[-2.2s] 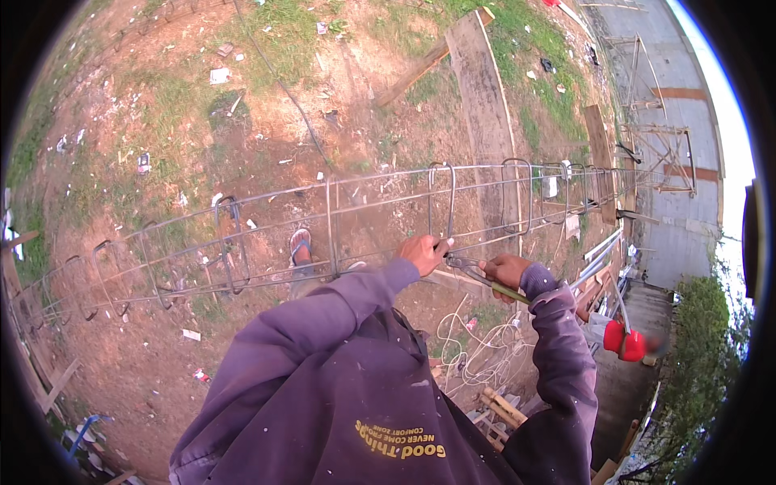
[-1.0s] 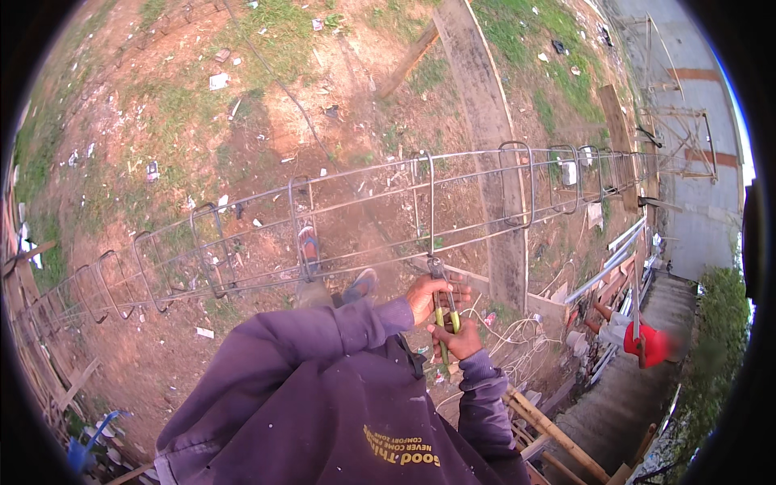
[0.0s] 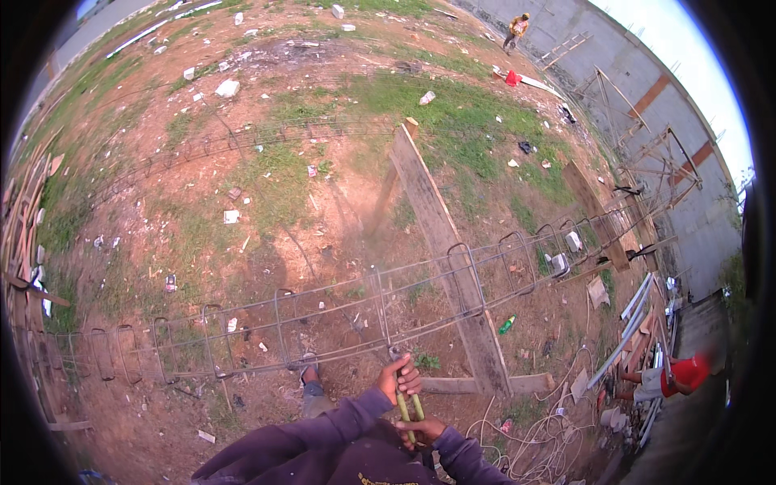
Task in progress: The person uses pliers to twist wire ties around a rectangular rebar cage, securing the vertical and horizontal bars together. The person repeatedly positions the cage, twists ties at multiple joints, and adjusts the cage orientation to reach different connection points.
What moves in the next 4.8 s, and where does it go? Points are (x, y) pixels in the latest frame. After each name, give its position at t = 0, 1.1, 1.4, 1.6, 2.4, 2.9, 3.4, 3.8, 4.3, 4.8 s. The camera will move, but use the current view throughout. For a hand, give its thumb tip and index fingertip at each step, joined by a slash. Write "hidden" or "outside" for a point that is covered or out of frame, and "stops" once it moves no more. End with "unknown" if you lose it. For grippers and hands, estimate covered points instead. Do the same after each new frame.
pliers with yellow-green handles: (406, 398) (409, 382) (409, 388) (406, 392) (482, 373) (468, 362) (492, 359) (492, 359) hidden hidden
long rectangular rebar cage: (339, 318) (339, 318) (339, 318) (339, 318) (342, 317) (321, 318) stops
left hand: (405, 354)/(401, 373) (411, 353)/(408, 366) (400, 350)/(403, 363) (394, 354)/(399, 365) (414, 321)/(410, 322) (395, 380)/(397, 378) (408, 375)/(411, 372) (344, 342)/(353, 338) (294, 302)/(310, 305) (243, 317)/(242, 319)
right hand: (398, 424)/(395, 428) (404, 411)/(410, 409) (394, 419)/(397, 415) (401, 409)/(395, 411) (461, 398)/(458, 394) (449, 370)/(451, 370) (427, 393)/(416, 389) (384, 389)/(370, 398) (325, 352)/(327, 361) (347, 311)/(345, 316)

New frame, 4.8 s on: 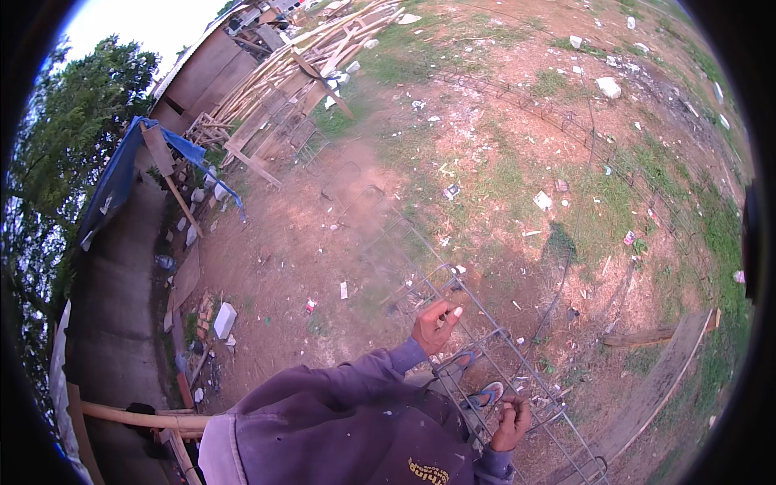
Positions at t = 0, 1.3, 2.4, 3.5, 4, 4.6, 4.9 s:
long rectangular rebar cage: (497, 370) (497, 370) (319, 153) (290, 120) (283, 116) (293, 121) (290, 126)
left hand: (459, 312)/(458, 310) (274, 286)/(277, 292) (263, 138)/(266, 140) (287, 123)/(289, 125) (285, 128)/(287, 131) (289, 125)/(292, 127) (287, 122)/(290, 124)
right hand: (511, 403)/(505, 403) (298, 152)/(303, 151) (314, 152)/(321, 153) (294, 121)/(298, 124) (298, 117)/(300, 118) (295, 114)/(298, 115) (293, 112)/(296, 113)

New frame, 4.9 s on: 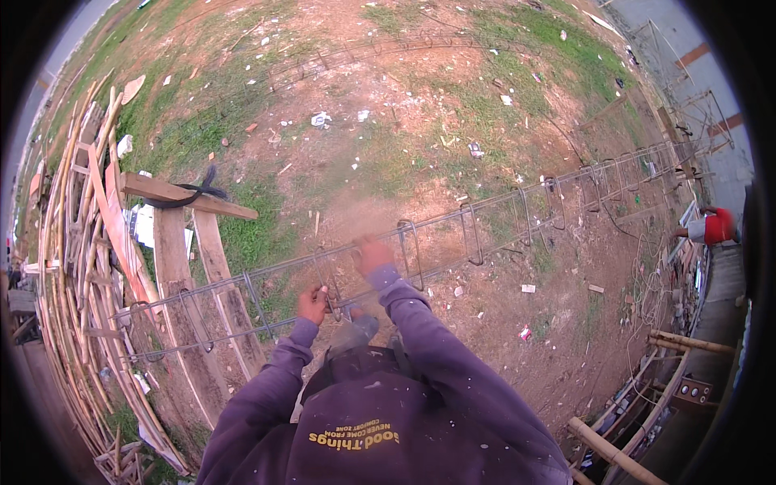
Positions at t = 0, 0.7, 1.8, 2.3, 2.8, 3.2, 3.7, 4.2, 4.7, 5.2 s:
long rectangular rebar cage: (546, 206) (539, 162) (539, 162) (645, 167) (651, 162) (644, 162) (654, 160) (653, 158) (656, 156) (658, 154)
left hand: (324, 289)/(326, 288) (487, 284)/(490, 265) (627, 196)/(617, 188) (639, 167)/(635, 162) (657, 159)/(655, 157) (652, 158)/(649, 152) (653, 146)/(649, 145) stops
right hand: (350, 249)/(355, 243) (524, 344)/(518, 347) (584, 327)/(583, 325) (642, 269)/(640, 268) (648, 232)/(647, 233) (669, 196)/(667, 197) (675, 169)/(673, 168) (670, 157)/(670, 157) (660, 150)/(661, 149) (662, 152)/(663, 151)

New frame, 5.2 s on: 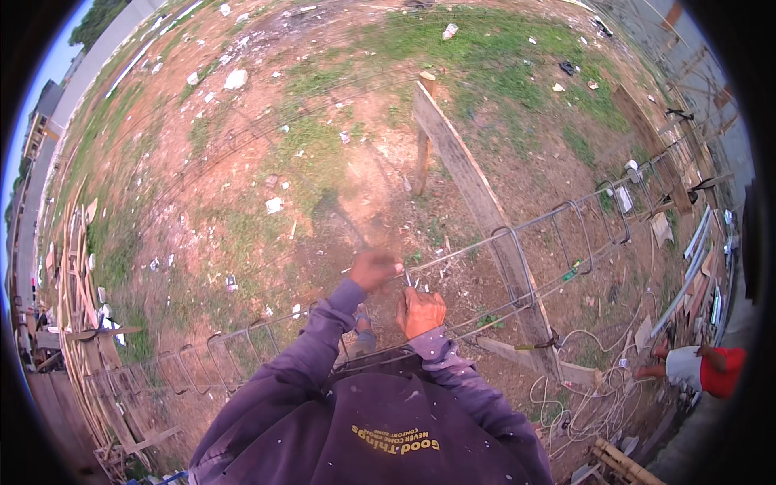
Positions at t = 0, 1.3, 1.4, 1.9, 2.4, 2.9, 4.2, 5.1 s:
pliers with yellow-green handles: (541, 344) (541, 344) (541, 344) (541, 344) (541, 344) (541, 344) hidden (551, 306)
long rectangular rebar cage: (358, 321) (362, 332) (362, 332) (367, 323) (369, 325) (369, 320) (366, 322) (373, 330)
left hand: (401, 266)/(397, 262) (404, 271)/(397, 270) (405, 274)/(398, 271) (402, 268)/(396, 267) (408, 267)/(396, 269) (410, 265)/(399, 267) (415, 277)/(403, 260) (403, 264)/(401, 266)
right hand: (403, 302)/(407, 299) (416, 277)/(419, 267) (418, 275)/(420, 268) (408, 266)/(412, 258) (417, 262)/(422, 253) (421, 284)/(425, 267) (416, 258)/(414, 248) (535, 310)/(553, 310)

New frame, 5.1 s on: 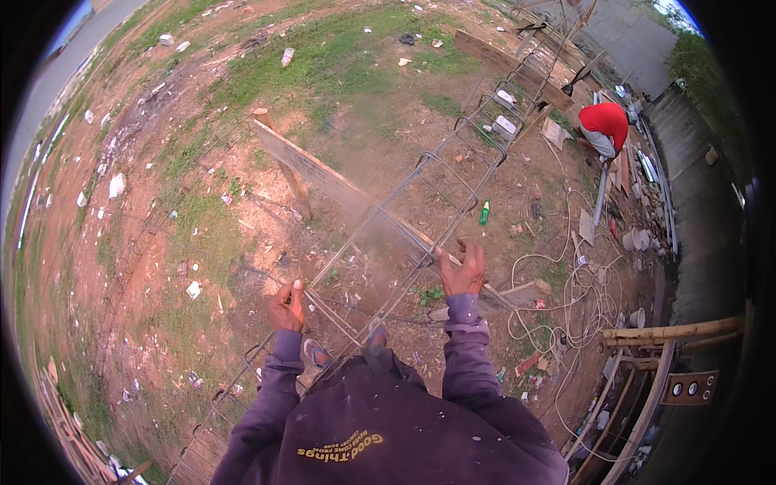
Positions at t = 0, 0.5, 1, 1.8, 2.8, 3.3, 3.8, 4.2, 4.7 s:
pliers with yellow-green handles: (462, 251) (497, 254) (386, 281) (321, 266) (352, 271) (347, 272) (351, 259) (351, 281) (297, 233)
long rectangular rebar cage: (303, 352) (327, 345) (348, 335) (362, 330) (365, 332) (363, 327) (356, 331) (337, 336) (315, 343)
left hand: (300, 283)/(301, 287) (316, 303)/(307, 287) (323, 296)/(308, 275) (324, 289)/(315, 274) (332, 296)/(325, 281) (329, 294)/(320, 276) (359, 271)/(341, 259) (361, 278)/(345, 266) (332, 249)/(324, 240)
right hand: (438, 262)/(457, 253) (517, 248)/(523, 249) (378, 279)/(367, 277) (339, 244)/(334, 253) (358, 287)/(359, 270) (344, 273)/(369, 271) (370, 264)/(365, 249) (370, 295)/(366, 274) (302, 193)/(302, 214)

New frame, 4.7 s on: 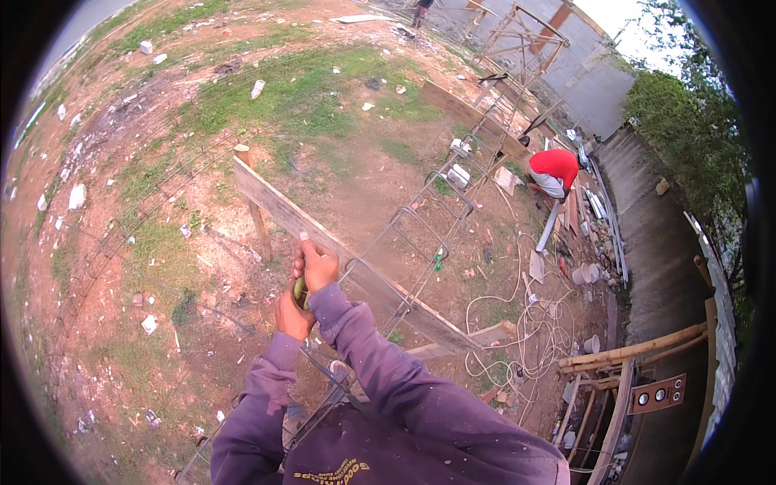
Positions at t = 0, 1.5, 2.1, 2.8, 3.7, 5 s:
pliers with yellow-green handles: (299, 286) (282, 285) (285, 267) (350, 300) (288, 481) hidden
long rectangular rebar cage: (285, 388) (273, 388) (271, 387) (251, 377) stops
left hand: (318, 299)/(309, 291) (300, 297)/(291, 290) (322, 308)/(301, 296) (307, 308)/(333, 301) outside outside
right hand: (298, 245)/(296, 265) (255, 261)/(267, 253) (260, 279)/(280, 275) (363, 291)/(349, 272) (298, 484)/(291, 478) unknown

